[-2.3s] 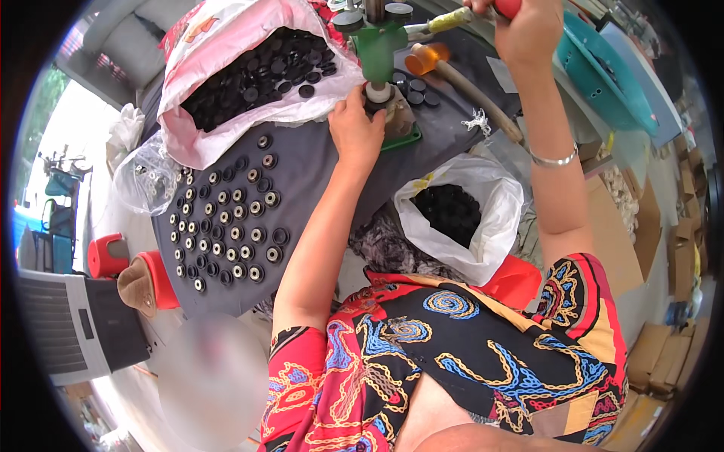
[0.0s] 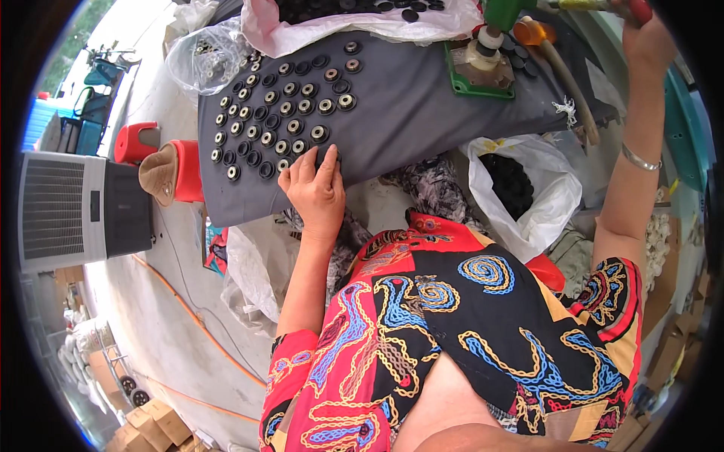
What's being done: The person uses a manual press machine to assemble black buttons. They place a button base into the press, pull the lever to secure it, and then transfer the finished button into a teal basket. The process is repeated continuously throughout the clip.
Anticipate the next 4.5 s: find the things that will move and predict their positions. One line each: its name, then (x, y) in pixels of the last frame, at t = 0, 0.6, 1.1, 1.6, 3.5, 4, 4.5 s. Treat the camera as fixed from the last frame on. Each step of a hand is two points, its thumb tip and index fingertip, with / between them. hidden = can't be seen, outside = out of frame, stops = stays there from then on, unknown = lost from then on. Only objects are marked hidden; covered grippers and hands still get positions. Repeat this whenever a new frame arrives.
press lever with red grip: hidden hidden (587, 5) (578, 38) hidden hidden (583, 1)
black button with metal center: (326, 156) (352, 138) (477, 52) (473, 50) hidden hidden hidden
black button cap: hidden hidden hidden hidden (311, 166) (313, 169) (333, 150)
left hand: (334, 165)/(333, 147) (356, 145)/(354, 125) (481, 65)/(468, 30) (481, 60)/(468, 27) (315, 173)/(305, 154) (316, 178)/(311, 167) (340, 161)/(338, 143)

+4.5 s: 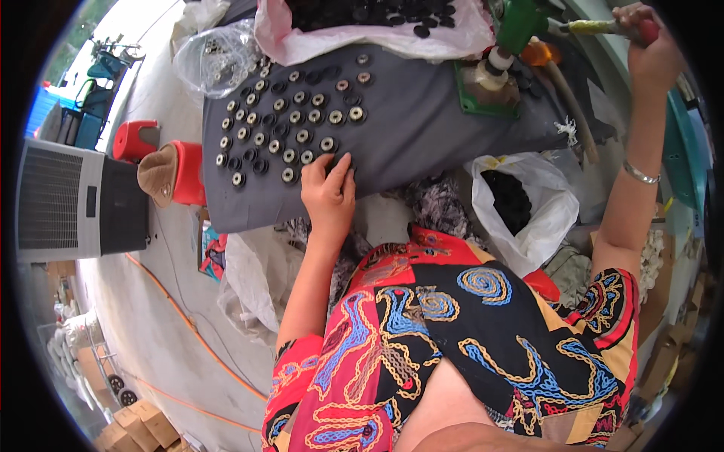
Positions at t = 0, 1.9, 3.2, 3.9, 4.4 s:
press lever with red grip: (593, 27) (588, 26) (587, 58) (592, 35) (595, 36)
left hand: (347, 173)/(347, 156) (389, 150)/(385, 130) (367, 92)/(360, 84) (387, 95)/(383, 80) (371, 131)/(371, 119)

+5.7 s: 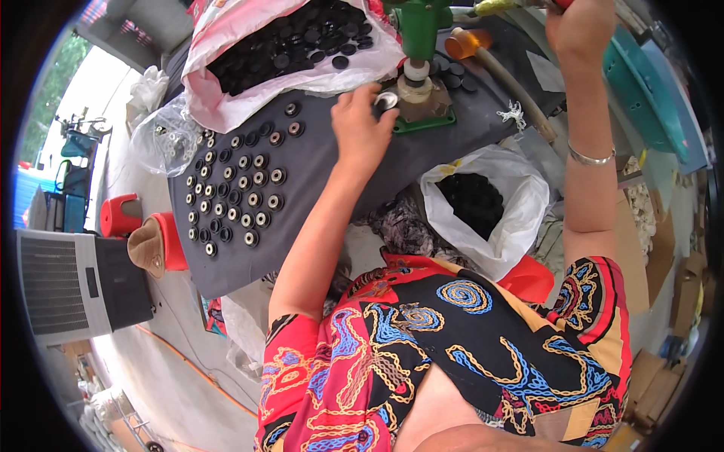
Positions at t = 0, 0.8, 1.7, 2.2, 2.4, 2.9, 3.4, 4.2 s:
press lever with red grip: (498, 6) (496, 59) outside (498, 0) (495, 1) (496, 2) (495, 3) (497, 21)
black button with metal center: (386, 103) (399, 89) hidden hidden hidden hidden hidden hidden
black button with metal center: hidden hidden (326, 141) (326, 141) (325, 140) (326, 142) (327, 144) (407, 84)
black button cap: hidden hidden hidden (304, 139) (322, 139) (324, 143) (326, 144) (407, 83)
left hand: (390, 113)/(374, 90) (401, 97)/(385, 68) (266, 133)/(274, 122) (313, 140)/(308, 127) (322, 145)/(320, 130) (326, 151)/(324, 134) (328, 152)/(325, 136) (416, 88)/(396, 61)
right hand: outside (539, 114)/(533, 116) outside outside outside outside outside (576, 24)/(561, 33)

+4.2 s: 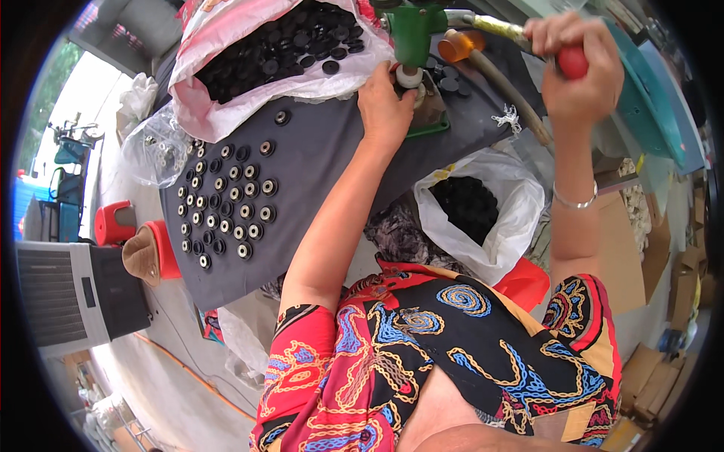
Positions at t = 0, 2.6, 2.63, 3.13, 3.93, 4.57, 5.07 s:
press lever with red grip: (500, 28) (502, 11) (507, 11) (507, 11) (499, 37) (500, 33) (509, 12)
black button with metal center: (255, 231) (255, 231) (266, 216) (407, 94) (404, 92) hidden hidden
left hand: (412, 92)/(392, 64) (271, 222)/(253, 208) (284, 210)/(262, 193) (415, 101)/(396, 71) (419, 93)/(384, 56) (226, 215)/(227, 199) (235, 247)/(231, 236)
right hand: (583, 35)/(567, 44) outside/(575, 2) outside outside (571, 62)/(557, 67) (568, 44)/(558, 51) outside

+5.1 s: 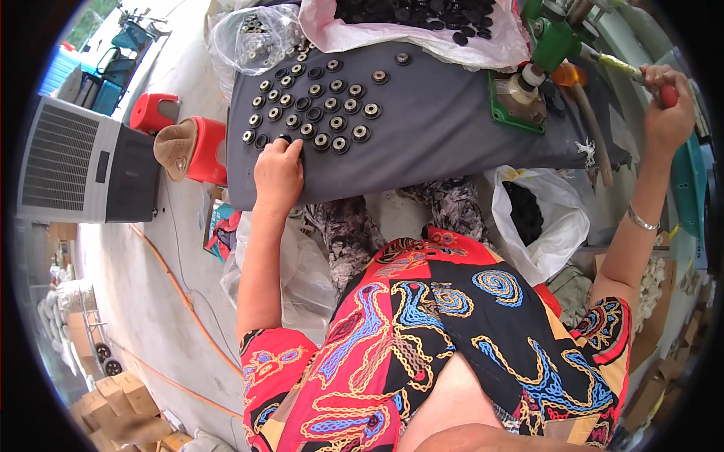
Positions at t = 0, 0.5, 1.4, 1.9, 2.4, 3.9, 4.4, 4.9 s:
press lever with red grip: (620, 66) (620, 67) (622, 67) (623, 68) (627, 73) (622, 65) (603, 98) (616, 69)
black button with metal center: (321, 141) (321, 141) (320, 139) (322, 137) (326, 138) (513, 86) hidden hidden
black button cap: (284, 140) (297, 163) (320, 139) (322, 137) (326, 138) (514, 86) hidden hidden
left hand: (298, 159)/(299, 147) (293, 167)/(298, 147) (324, 148)/(322, 132) (324, 147)/(325, 130) (325, 151)/(327, 134) (520, 94)/(510, 61) (500, 99)/(498, 69) (383, 155)/(364, 129)

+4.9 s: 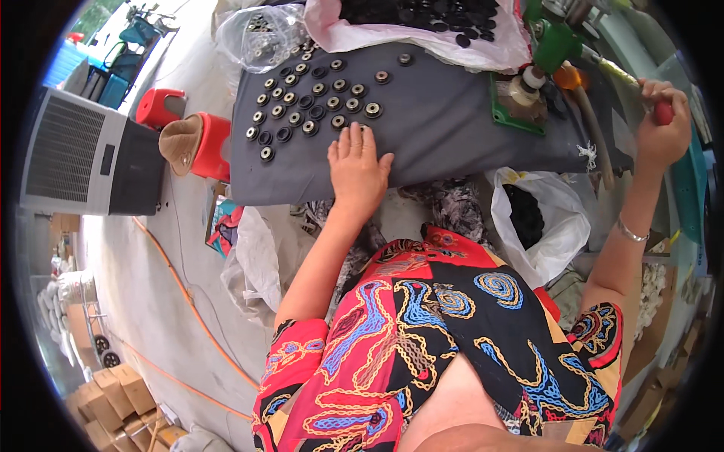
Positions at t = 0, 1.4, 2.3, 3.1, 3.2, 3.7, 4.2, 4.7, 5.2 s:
black button with metal center: (361, 138) (361, 138) (361, 138) (357, 135) (353, 139) (375, 132) (527, 90) (522, 82) hidden
black button cap: hidden (268, 124) (293, 128) (330, 134) (335, 134) (361, 139) (518, 92) (516, 84) hidden
left hand: (385, 154)/(367, 128) (270, 130)/(268, 121) (304, 137)/(301, 121) (368, 150)/(366, 132) (369, 155)/(367, 137) (366, 147)/(365, 128) (519, 103)/(513, 71) (526, 97)/(520, 67) (380, 104)/(385, 92)
right hand: (661, 95)/(659, 92) (671, 83)/(665, 82) (675, 87)/(668, 88) (672, 91)/(664, 97) (672, 92)/(664, 99) (667, 71)/(662, 73) unknown

